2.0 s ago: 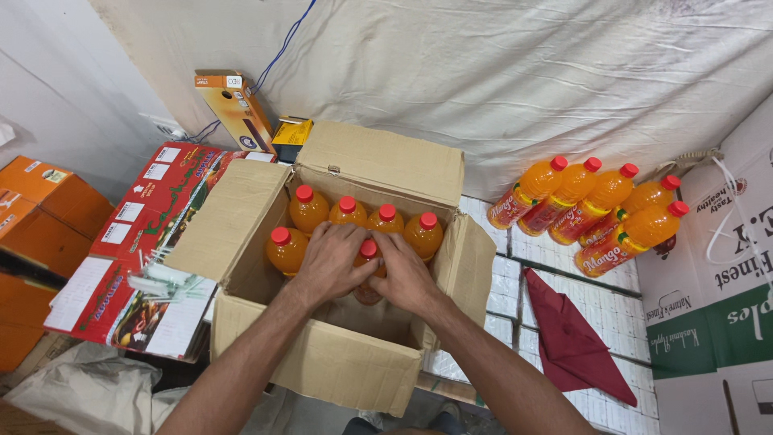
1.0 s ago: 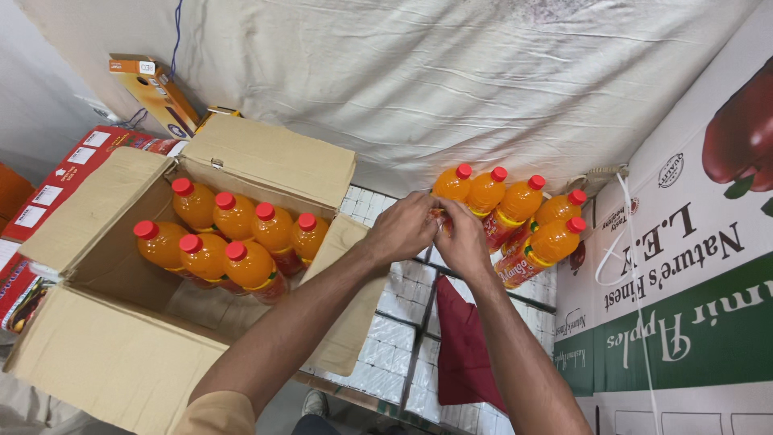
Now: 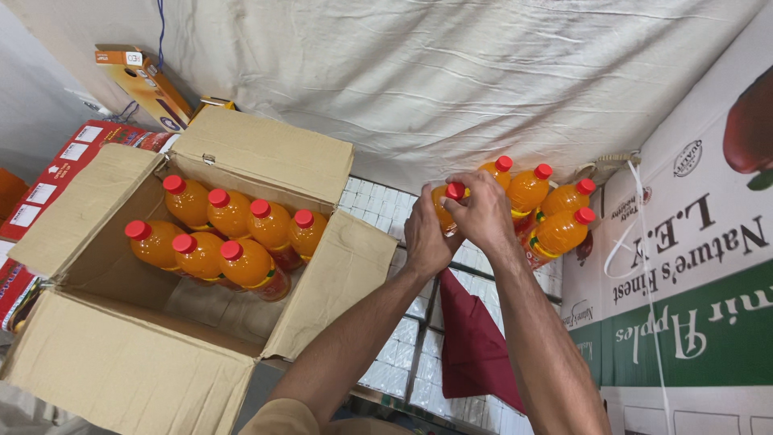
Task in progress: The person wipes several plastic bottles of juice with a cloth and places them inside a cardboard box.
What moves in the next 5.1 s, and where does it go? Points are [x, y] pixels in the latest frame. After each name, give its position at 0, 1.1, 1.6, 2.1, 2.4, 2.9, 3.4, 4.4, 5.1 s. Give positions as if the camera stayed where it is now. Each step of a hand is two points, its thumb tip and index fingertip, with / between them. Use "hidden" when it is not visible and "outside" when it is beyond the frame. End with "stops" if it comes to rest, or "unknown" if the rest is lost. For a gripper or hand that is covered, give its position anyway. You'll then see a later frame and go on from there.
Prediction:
maroon cloth: [473, 348] [500, 315] [427, 282] [456, 276] [461, 249] [425, 293] [435, 285] [499, 300] [484, 301]
mango juice bottle with red cap: [448, 217] [446, 300] [440, 320] [431, 330] [432, 314] [432, 324] [432, 326] [456, 323] [452, 299]
left hand: [463, 229]/[431, 186] [476, 306]/[447, 265] [471, 334]/[451, 293] [463, 315]/[448, 281] [460, 329]/[445, 278] [444, 354]/[442, 324] [445, 356]/[432, 315] [464, 295]/[487, 306] [437, 274]/[476, 284]
right hand: [445, 203]/[448, 181] [514, 303]/[514, 294] [451, 260]/[465, 287] [443, 314]/[442, 288] [457, 296]/[474, 267] [458, 271]/[445, 278] [434, 303]/[452, 287] [464, 344]/[469, 311] [444, 364]/[460, 324]

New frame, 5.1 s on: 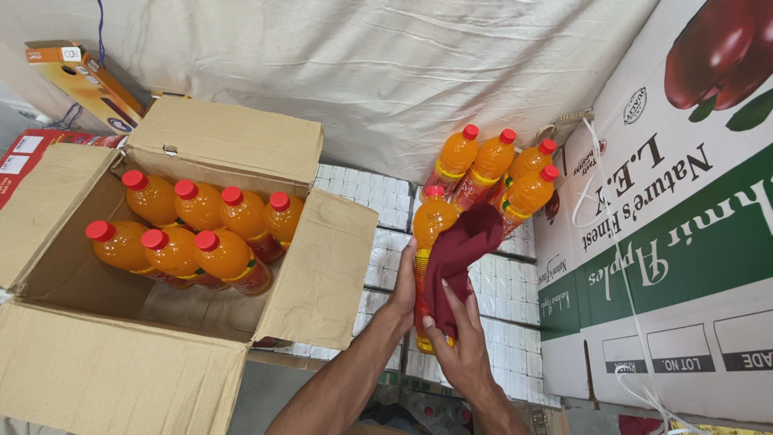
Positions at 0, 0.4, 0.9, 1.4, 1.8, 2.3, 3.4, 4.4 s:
maroon cloth: [460, 256] [419, 239] [419, 291] [441, 226] [433, 259] [425, 332] [482, 243] [430, 284]
mango juice bottle with red cap: [431, 268] [440, 317] [418, 269] [452, 293] [426, 273] [429, 254] [437, 287] [215, 198]
left hand: [414, 237]/[452, 243] [425, 249]/[449, 260] [422, 247]/[443, 248] [429, 255]/[452, 254] [393, 236]/[428, 233] [391, 231]/[425, 226] [423, 248]/[446, 253] [139, 201]/[212, 156]
right hand: [429, 320]/[441, 282] [435, 284]/[423, 257] [458, 340]/[435, 312] [456, 254]/[453, 220] [452, 298]/[445, 260] [464, 319]/[446, 308] [469, 264]/[471, 246] [207, 118]/[215, 89]

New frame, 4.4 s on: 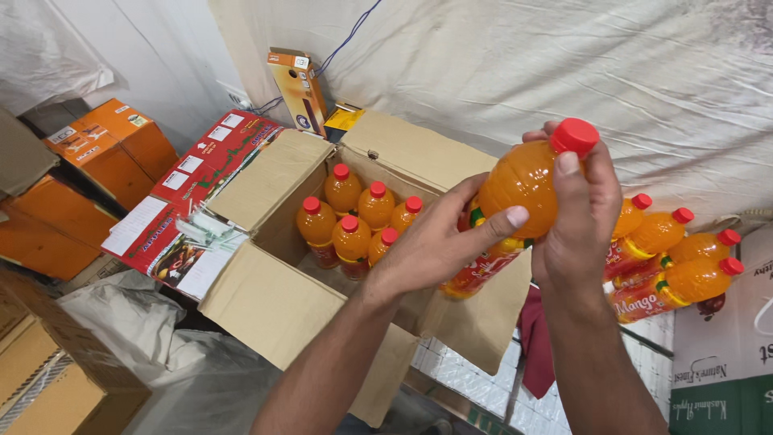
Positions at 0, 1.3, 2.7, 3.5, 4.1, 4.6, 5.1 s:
maroon cloth: [535, 342] [535, 342] [535, 342] [535, 342] [547, 344] [566, 283] [577, 266]
mango juice bottle with red cap: [507, 215] [415, 268] [432, 269] stops
mango juice bottle with red cap: [624, 220] [624, 220] [615, 227] [588, 257] [550, 306] [563, 352] [564, 348]
left hand: [522, 210]/[524, 182] [401, 275]/[406, 238] [619, 243]/[610, 213] [623, 271]/[590, 236] [590, 323]/[560, 289] [612, 371]/[590, 328] [613, 345]/[600, 311]
right hand: [566, 156]/[554, 132] [420, 257]/[422, 236] [640, 208]/[662, 186] [614, 230]/[636, 213] [566, 344]/[563, 325] [603, 288]/[599, 287] [610, 295]/[604, 276]

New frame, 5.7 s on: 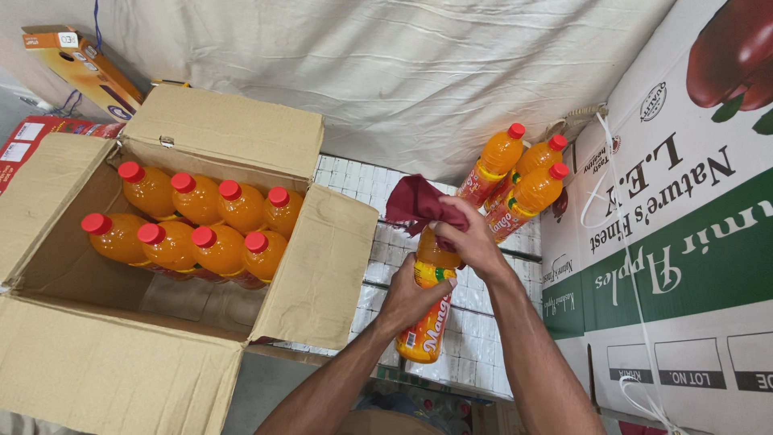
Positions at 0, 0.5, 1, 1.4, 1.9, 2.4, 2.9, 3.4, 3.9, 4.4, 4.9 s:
maroon cloth: [419, 205] [476, 213] [425, 234] [436, 309] [432, 258] [416, 230] [444, 278] [444, 310] [429, 309] [426, 268] [420, 240]
mango juice bottle with red cap: [431, 290] [434, 312] [446, 292] [416, 247] [442, 278] [449, 302] [425, 244] [437, 257] [434, 250] [448, 317] [430, 315]
left hand: [456, 289]/[436, 268] [433, 281]/[463, 302] [435, 259]/[445, 268] [400, 231]/[425, 240] [393, 233]/[420, 242] [353, 236]/[374, 241] [361, 247]/[383, 252] [407, 229]/[434, 233] [403, 223]/[434, 229] [417, 250]/[457, 265] [419, 275]/[450, 282]
right hand: [429, 228]/[434, 203] [465, 231]/[467, 219] [436, 262]/[436, 225] [436, 338]/[444, 301] [427, 263]/[435, 211] [428, 240]/[441, 194] [452, 314]/[461, 268] [433, 366]/[454, 309] [428, 354]/[439, 300] [423, 244]/[434, 203] [435, 216]/[437, 204]

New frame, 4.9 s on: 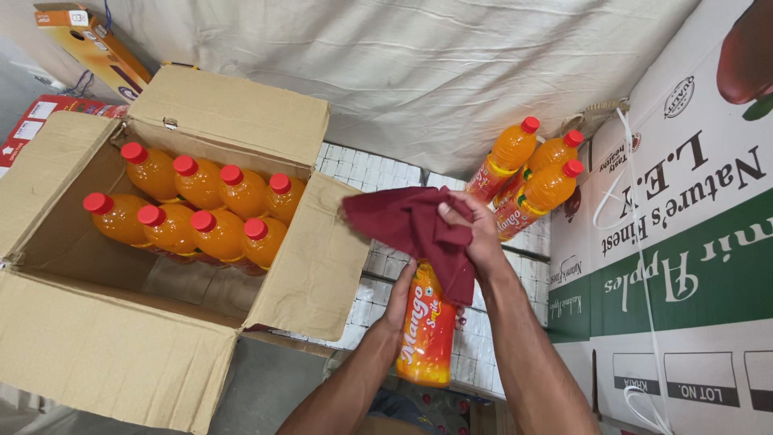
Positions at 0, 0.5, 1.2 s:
maroon cloth: [420, 230] [423, 324] [475, 344]
mango juice bottle with red cap: [429, 308] [406, 255] [447, 267]
left hand: [419, 267]/[451, 275] [386, 241]/[428, 259] [438, 229]/[446, 226]
right hand: [439, 206]/[441, 194] [450, 325]/[446, 314] [461, 247]/[457, 218]

